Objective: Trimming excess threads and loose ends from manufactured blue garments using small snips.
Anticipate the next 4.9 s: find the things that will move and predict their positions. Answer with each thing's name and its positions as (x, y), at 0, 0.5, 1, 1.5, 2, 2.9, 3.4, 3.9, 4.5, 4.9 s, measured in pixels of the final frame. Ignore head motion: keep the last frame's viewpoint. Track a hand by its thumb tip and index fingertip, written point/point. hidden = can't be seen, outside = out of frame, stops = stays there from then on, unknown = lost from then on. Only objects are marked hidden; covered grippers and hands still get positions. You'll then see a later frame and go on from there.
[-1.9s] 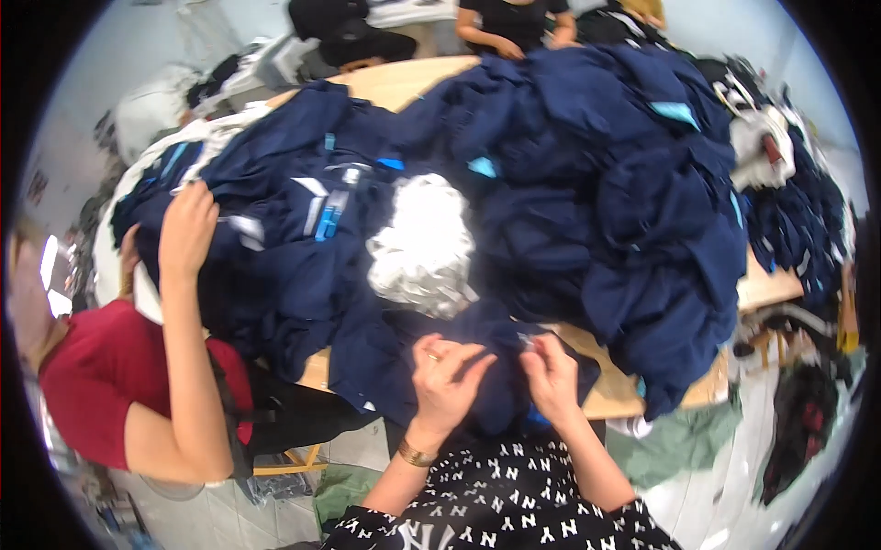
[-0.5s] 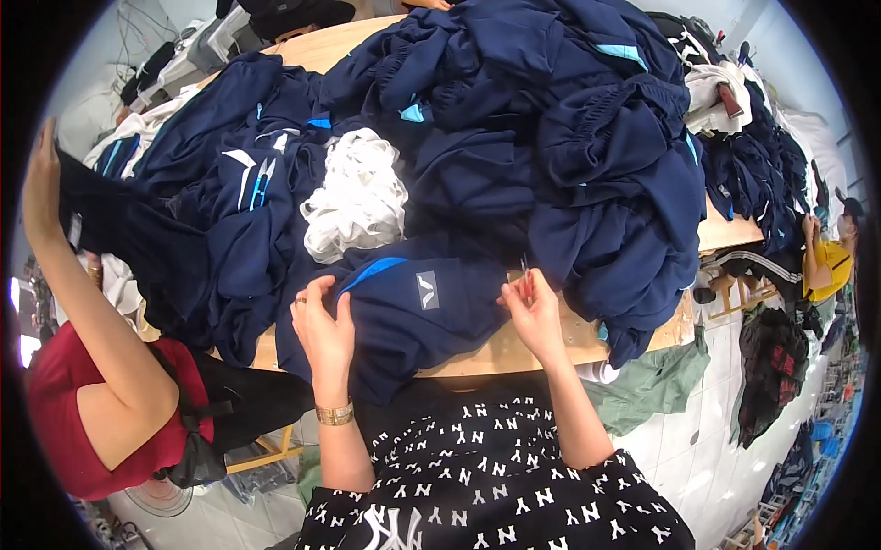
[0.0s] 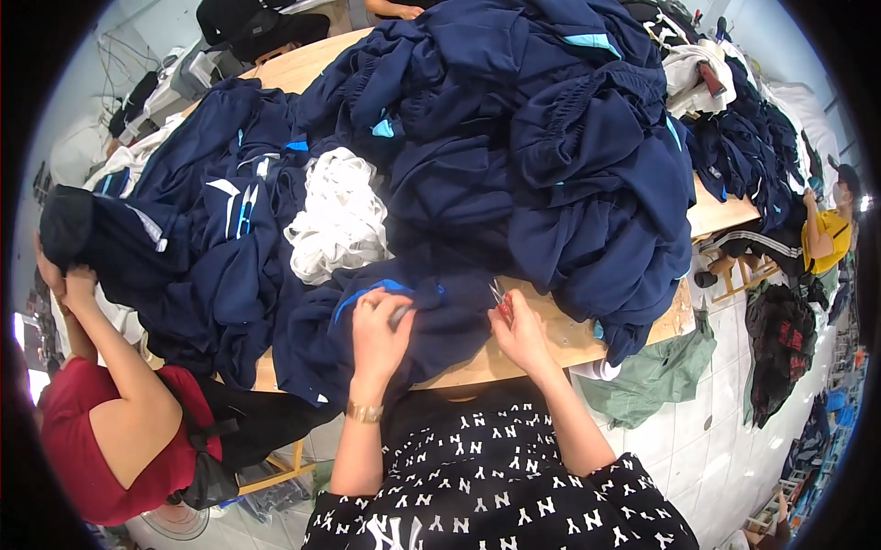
navy pants with blue stripe: (385, 327) (389, 325) (397, 329) (373, 330) (386, 320) (388, 328) (367, 325) (371, 322) (370, 323) (382, 326)
red-handled thread snips: (501, 302) (503, 297) (510, 300) (508, 299) (509, 304) (530, 294) (485, 334) (595, 298) (476, 337) (523, 286)
left hand: (407, 318)/(404, 306) (421, 360)/(400, 355) (330, 336)/(318, 328) (372, 336)/(371, 323) (422, 339)/(410, 319) (445, 364)/(481, 362) (395, 332)/(420, 327) (397, 329)/(428, 331) (398, 328)/(429, 325) (382, 328)/(390, 316)
right hand: (491, 311)/(504, 306) (499, 308)/(509, 302) (494, 308)/(507, 305) (491, 309)/(505, 303) (502, 314)/(507, 304) (484, 305)/(505, 312) (441, 333)/(472, 327) (546, 287)/(568, 299) (442, 332)/(466, 321) (480, 297)/(502, 298)

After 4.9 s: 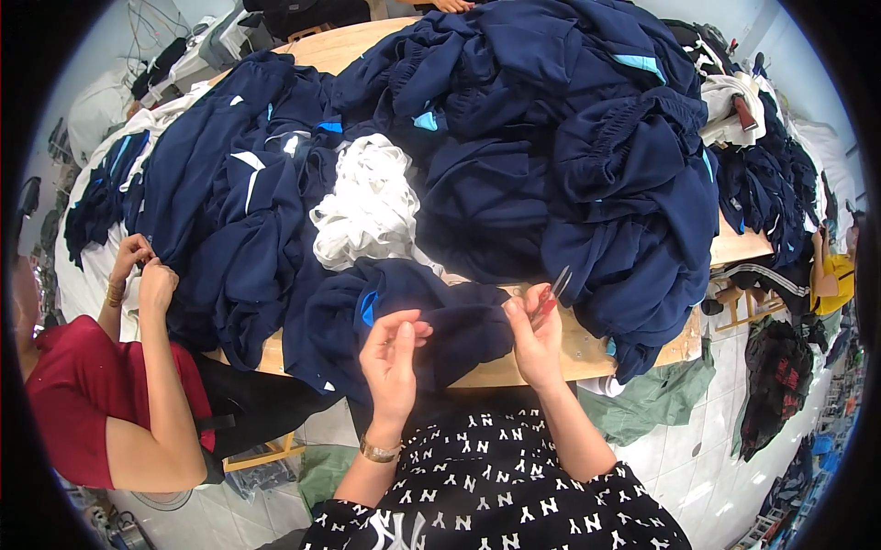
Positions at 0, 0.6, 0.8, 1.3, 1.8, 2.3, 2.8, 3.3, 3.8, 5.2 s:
navy pants with blue stripe: (406, 323) (415, 333) (395, 336) (413, 359) (428, 351) (403, 335) (472, 336) (469, 334) (466, 342) (475, 340)
red-handled thread snips: (551, 298) (557, 300) (548, 285) (528, 304) (503, 285) (495, 284) (573, 283) (537, 261) (503, 305) (533, 288)
left hand: (405, 326)/(414, 314) (317, 324)/(304, 322) (306, 339)/(304, 332) (365, 348)/(346, 335) (374, 347)/(349, 321) (451, 366)/(429, 333) (423, 337)/(412, 306) (479, 358)/(459, 286) (459, 318)/(438, 276) (461, 324)/(451, 309)
right hand: (507, 304)/(529, 308) (520, 299)/(549, 300) (493, 299)/(525, 298) (502, 299)/(526, 298) (490, 302)/(507, 286) (453, 323)/(487, 313) (528, 308)/(554, 296) (496, 298)/(519, 287) (492, 317)/(510, 321) (492, 309)/(509, 308)

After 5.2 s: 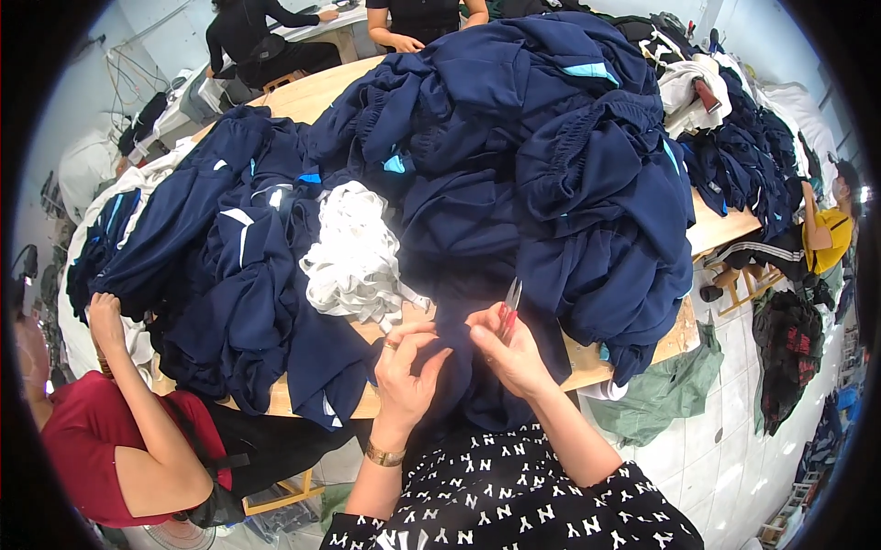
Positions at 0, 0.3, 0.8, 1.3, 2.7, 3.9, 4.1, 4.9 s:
navy pants with blue stripe: (461, 364) (459, 367) (456, 372) (456, 371) (436, 334) (438, 362) (423, 364) (411, 365)
red-handled thread snips: (509, 308) (482, 333) (464, 350) (474, 348) (633, 293) (557, 324) (568, 333) (494, 328)
left hand: (446, 351)/(434, 338) (437, 347)/(422, 339) (441, 350)/(431, 342) (438, 349)/(434, 340) (296, 354)/(293, 332) (424, 328)/(423, 336) (366, 325)/(362, 321) (457, 409)/(446, 411)
right hand: (473, 333)/(490, 330) (470, 349)/(488, 351) (454, 365)/(482, 358) (463, 364)/(492, 357) (573, 290)/(604, 298) (542, 322)/(566, 324) (537, 318)/(562, 331) (461, 348)/(486, 334)

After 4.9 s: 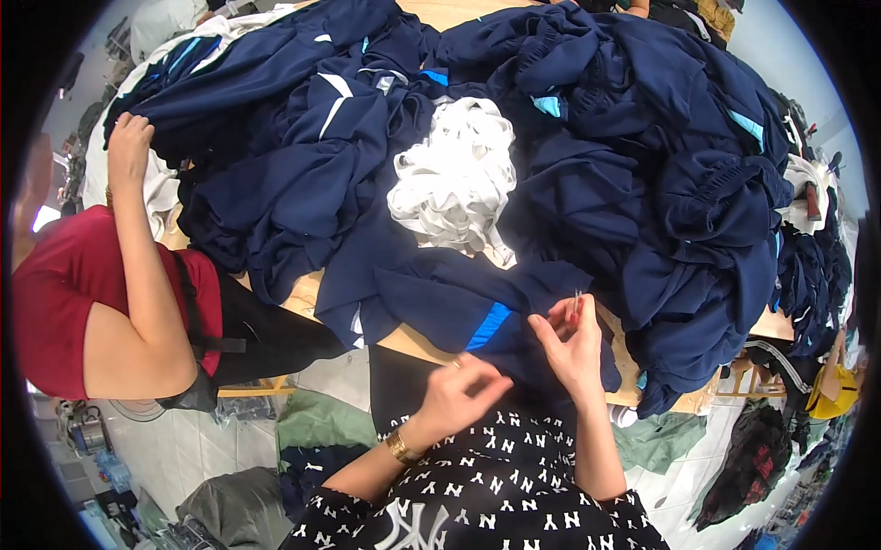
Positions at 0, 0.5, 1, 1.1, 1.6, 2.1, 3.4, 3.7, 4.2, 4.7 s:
navy pants with blue stripe: (475, 313) (464, 319) (474, 304) (473, 295) (484, 305) (474, 301) (483, 314) (487, 315) stops
red-handled thread snips: (574, 313) (552, 289) (502, 233) (535, 210) (622, 179) (558, 190) (517, 256) (513, 260) (528, 256) (517, 262)
left hand: (503, 379)/(491, 376) (407, 273)/(391, 254) (421, 253)/(423, 253) (428, 240)/(426, 243) (470, 190)/(465, 190) (397, 203)/(417, 199) (423, 206)/(446, 214) (431, 213)/(455, 198) (436, 215)/(459, 204) (447, 217)/(472, 208)
right hand: (533, 319)/(563, 315) (530, 305)/(553, 291) (462, 272)/(495, 243) (480, 255)/(521, 239) (539, 215)/(593, 193) (546, 195)/(529, 214) (504, 275)/(543, 256) (502, 275)/(540, 257) (513, 274)/(552, 258) (513, 273)/(550, 260)

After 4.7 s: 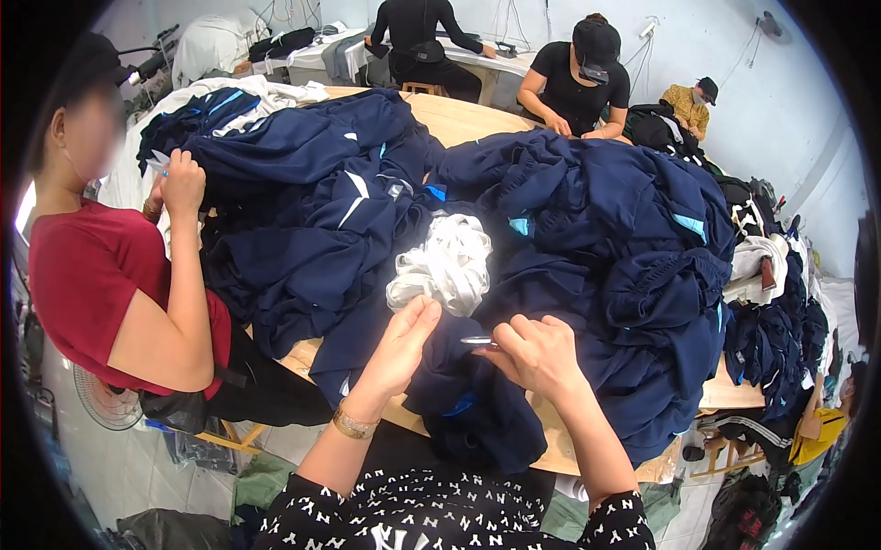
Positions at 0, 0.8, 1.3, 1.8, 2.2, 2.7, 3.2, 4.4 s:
navy pants with blue stripe: (461, 382) (461, 383) (461, 382) (467, 389) (455, 389) (455, 402) stops
red-handled thread snips: (483, 344) (492, 342) (488, 340) (516, 315) (470, 419) (497, 391) (503, 379) (476, 377)
left hand: (434, 306)/(452, 302) (428, 304)/(446, 300) (433, 306)/(451, 303) (440, 315)/(431, 312) (424, 366)/(452, 367) (432, 387)/(441, 373) (432, 393)/(443, 372) (431, 391)/(446, 367)
right hand: (479, 353)/(508, 343) (482, 354)/(510, 347) (484, 349)/(512, 344) (482, 337)/(502, 326) (471, 397)/(478, 389) (469, 384)/(488, 381) (478, 374)/(497, 371) (470, 387)/(488, 384)

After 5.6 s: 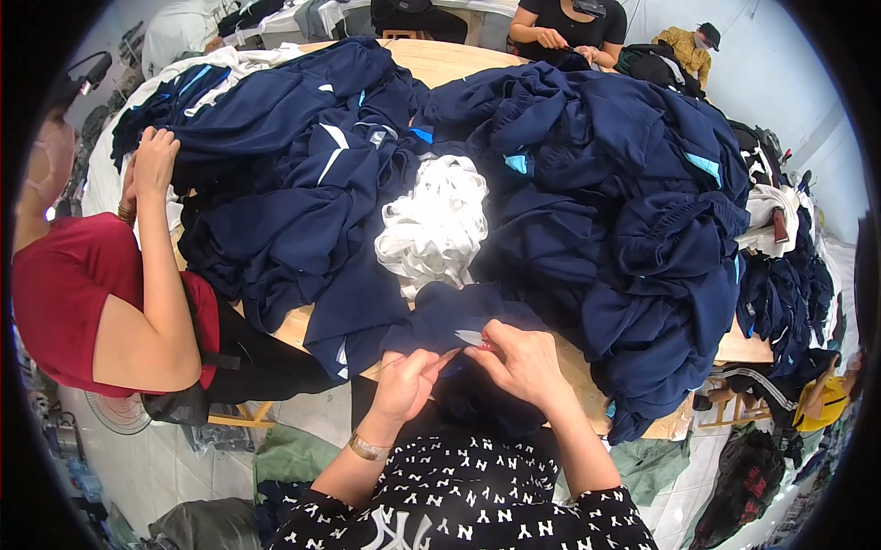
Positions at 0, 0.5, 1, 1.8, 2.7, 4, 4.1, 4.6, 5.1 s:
navy pants with blue stripe: (461, 364) (461, 363) (459, 358) (437, 236) (454, 334) (471, 349) (483, 346) (470, 347) (479, 357)
red-handled thread snips: (476, 341) (478, 339) (499, 304) (705, 325) (489, 379) (574, 349) (596, 345) (626, 359) (653, 359)
left hand: (433, 354)/(446, 330) (431, 355)/(448, 328) (419, 328)/(418, 305) (170, 262)/(195, 176) (374, 325)/(360, 300) (432, 343)/(424, 331) (458, 342)/(453, 322) (398, 315)/(397, 312) (388, 347)/(388, 358)
right hand: (471, 352)/(493, 345) (475, 347)/(496, 342) (479, 318)/(498, 304) (639, 294)/(669, 307) (479, 383)/(497, 370) (531, 356)/(550, 354) (547, 353)/(569, 349) (580, 364)/(607, 357) (623, 351)/(644, 350)

